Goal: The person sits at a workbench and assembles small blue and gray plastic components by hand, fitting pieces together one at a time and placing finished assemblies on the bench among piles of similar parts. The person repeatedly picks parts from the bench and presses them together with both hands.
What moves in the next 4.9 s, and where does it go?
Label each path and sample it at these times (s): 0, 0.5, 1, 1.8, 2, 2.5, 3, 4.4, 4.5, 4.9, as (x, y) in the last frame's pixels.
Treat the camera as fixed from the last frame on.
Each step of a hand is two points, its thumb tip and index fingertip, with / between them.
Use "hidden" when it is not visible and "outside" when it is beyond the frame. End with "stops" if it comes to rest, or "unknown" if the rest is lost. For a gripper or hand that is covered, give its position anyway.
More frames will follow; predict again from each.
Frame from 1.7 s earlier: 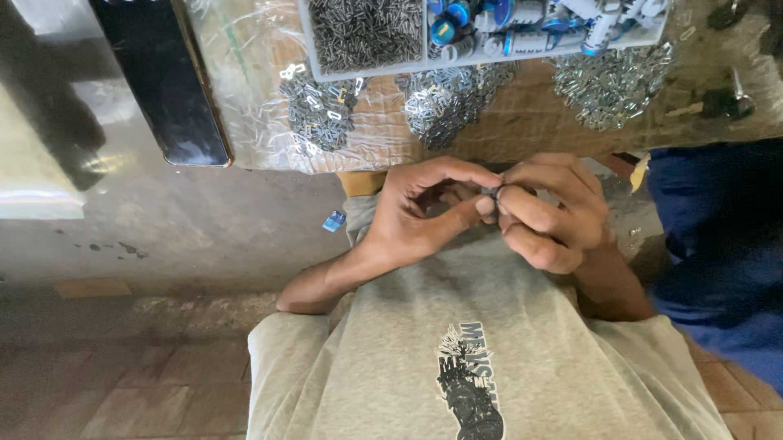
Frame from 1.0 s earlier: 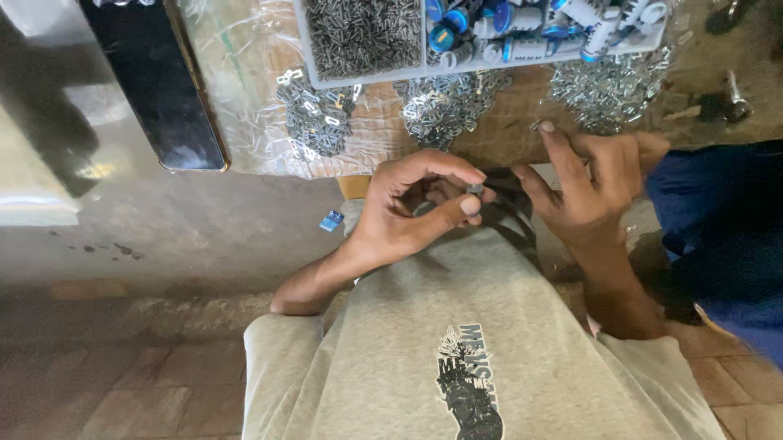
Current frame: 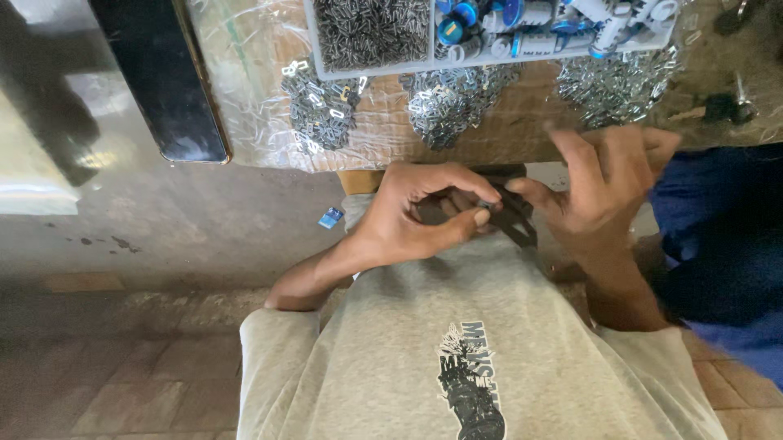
gray lock cylinder with blue cap: (486, 208) (479, 195) (468, 200) (417, 209) (426, 209) (431, 209) (440, 219) (441, 230) (423, 215) (423, 207)
left hand: (483, 215)/(494, 196) (472, 205)/(481, 180) (466, 208)/(472, 183) (424, 225)/(421, 198) (422, 223)/(426, 195) (433, 217)/(434, 191) (435, 233)/(441, 207) (437, 241)/(444, 219) (419, 224)/(427, 201) (419, 215)/(424, 191)
right hand: (508, 189)/(553, 135) (489, 198)/(495, 200) (466, 212)/(496, 228) (463, 177)/(475, 163) (468, 185)/(473, 189) (428, 209)/(451, 227) (457, 204)/(473, 192) (451, 233)/(474, 202) (461, 196)/(480, 150) (456, 187)/(456, 192)

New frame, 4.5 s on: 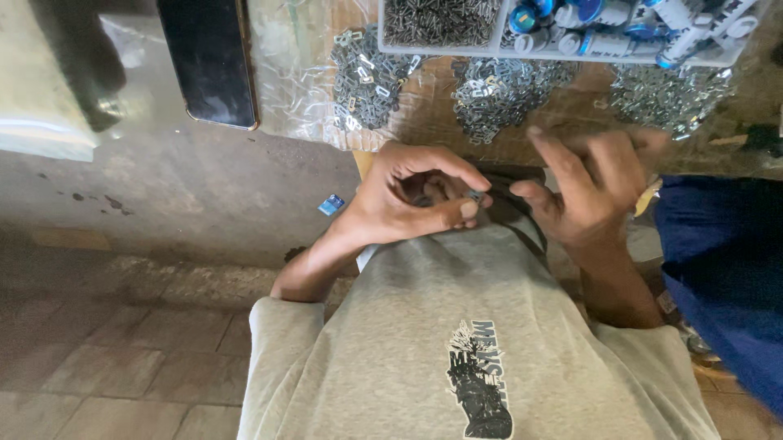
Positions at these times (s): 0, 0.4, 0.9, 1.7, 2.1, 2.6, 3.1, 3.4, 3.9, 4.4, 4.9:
gray lock cylinder with blue cap: (475, 199) (476, 192) (477, 189) (379, 172) (377, 176) (411, 179) (434, 174) (435, 173) (442, 164) (435, 149) (427, 130)
left hand: (469, 209)/(481, 185) (471, 199)/(480, 175) (471, 198)/(481, 173) (377, 172)/(368, 151) (372, 175)/(365, 155) (390, 178)/(396, 160) (416, 177)/(423, 159) (419, 181)/(422, 156) (440, 178)/(442, 156) (454, 143)/(453, 136) (421, 143)/(388, 106)
right hand: (509, 187)/(536, 142) (507, 177)/(509, 181) (475, 193)/(507, 212) (482, 174)/(480, 149) (421, 164)/(428, 143) (412, 190)/(416, 171) (440, 184)/(448, 173) (515, 151)/(533, 143) (578, 133)/(594, 116) (559, 121)/(574, 98) (509, 35)/(521, 25)

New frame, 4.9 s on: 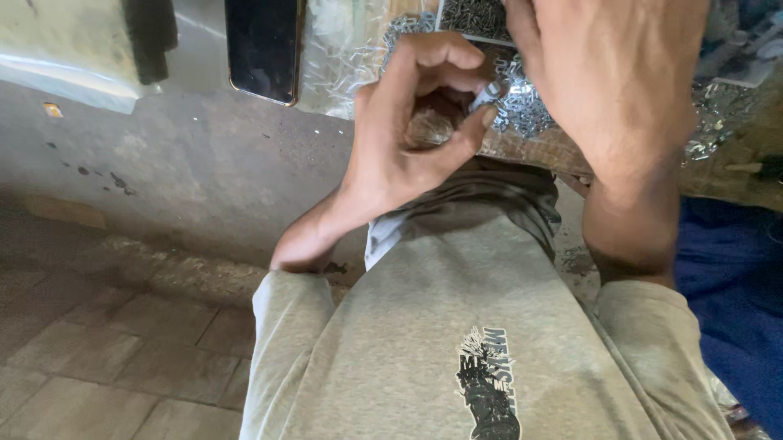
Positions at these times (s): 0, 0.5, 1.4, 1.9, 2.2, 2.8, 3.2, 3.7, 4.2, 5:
gray lock cylinder with blue cap: (486, 97) (481, 83) (495, 108) (488, 165) (497, 175) (506, 174) (513, 192) (507, 181) (496, 181) (484, 167)
left hand: (474, 114)/(456, 65) (456, 86)/(466, 63) (472, 108)/(474, 89) (482, 170)/(478, 146) (484, 174)/(492, 150) (496, 186)/(505, 163) (500, 199)/(514, 180) (495, 190)/(502, 163) (491, 185)/(493, 163) (471, 168)/(480, 143)
right hand: (568, 24)/(580, 16) (567, 57)/(561, 46) (608, 99)/(627, 81) (534, 192)/(572, 146) (529, 175)/(537, 165) (501, 179)/(525, 174) (508, 197)/(535, 185) (683, 383)/(697, 369) outside/(731, 426) (533, 187)/(548, 167)

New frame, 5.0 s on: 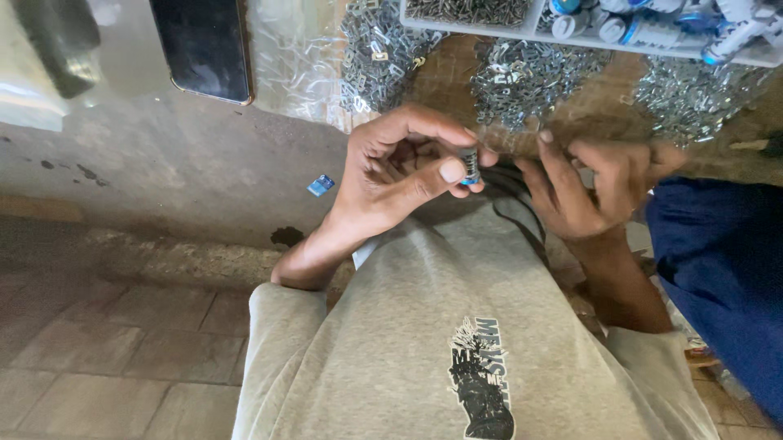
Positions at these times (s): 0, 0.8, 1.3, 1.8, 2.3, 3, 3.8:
gray lock cylinder with blue cap: (469, 166) (500, 186) (501, 174) (507, 168) (503, 181) (381, 149) (410, 159)
left hand: (455, 167)/(463, 140) (494, 199)/(505, 172) (475, 174)/(491, 152) (488, 174)/(492, 166) (491, 187)/(504, 152) (373, 149)/(370, 125) (400, 165)/(401, 134)
right hand: (522, 170)/(537, 149) (500, 210)/(523, 212) (503, 181)/(528, 164) (504, 160)/(523, 153) (510, 166)/(531, 157) (427, 157)/(439, 100) (436, 142)/(457, 128)

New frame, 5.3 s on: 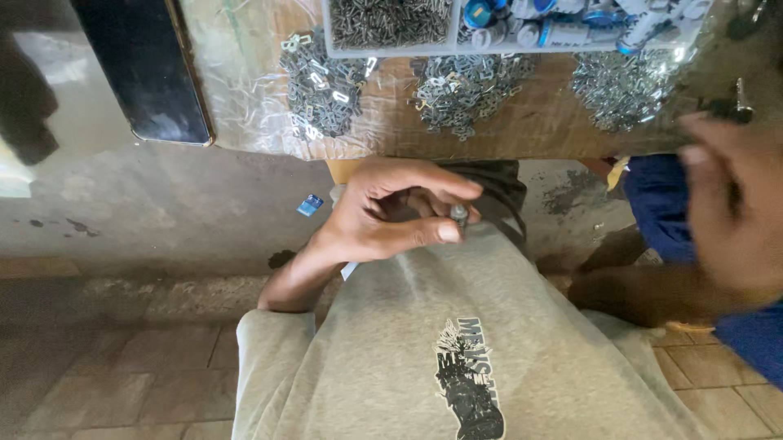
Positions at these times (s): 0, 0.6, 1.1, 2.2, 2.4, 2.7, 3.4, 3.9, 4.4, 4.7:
gray lock cylinder with blue cap: (459, 218) (472, 206) (486, 202) hidden hidden hidden hidden hidden hidden hidden
gray lock cylinder with blue cap: hidden hidden hidden hidden hidden hidden (314, 13) (296, 24) (367, 5) (382, 16)
key with black head: (716, 110) (607, 159) (508, 204) hidden hidden hidden (714, 82) stops
left hand: (451, 235)/(469, 194) (469, 223)/(473, 194) (465, 218)/(481, 199) (455, 197)/(441, 171) (467, 165)/(460, 139) (513, 62)/(504, 19) (335, 37)/(298, 32) (349, 50)/(297, 0) (362, 25)/outside (375, 38)/(359, 1)
right hand: (679, 159)/(677, 125) (602, 191)/(609, 172) (498, 190)/(495, 153) (708, 138)/(730, 82) unknown

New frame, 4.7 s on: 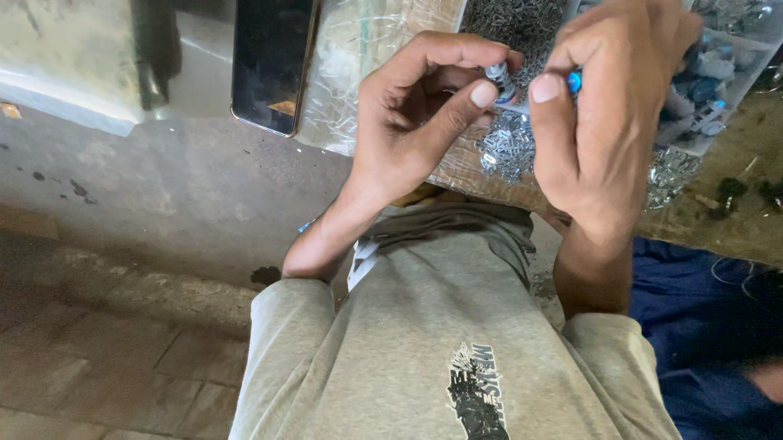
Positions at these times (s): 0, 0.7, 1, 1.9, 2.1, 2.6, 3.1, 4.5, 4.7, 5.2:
gray lock cylinder with blue cap: (499, 81) (478, 78) (459, 72) (504, 96) (504, 97) (505, 94) (499, 78) (503, 92) (506, 93) (499, 100)
left hand: (487, 94)/(487, 66) (468, 87)/(471, 57) (451, 82)/(447, 57) (492, 103)/(499, 74) (495, 105)/(502, 72) (496, 103)/(503, 71) (485, 93)/(490, 62) (493, 101)/(501, 72) (491, 108)/(500, 81) (489, 105)/(495, 72)
right hand: (541, 73)/(560, 69) (536, 74)/(539, 60) (557, 62)/(556, 38) (528, 101)/(541, 91) (533, 103)/(544, 93) (523, 102)/(535, 97) (527, 105)/(532, 92) (531, 107)/(539, 105) (531, 109)/(541, 106) (537, 103)/(544, 105)

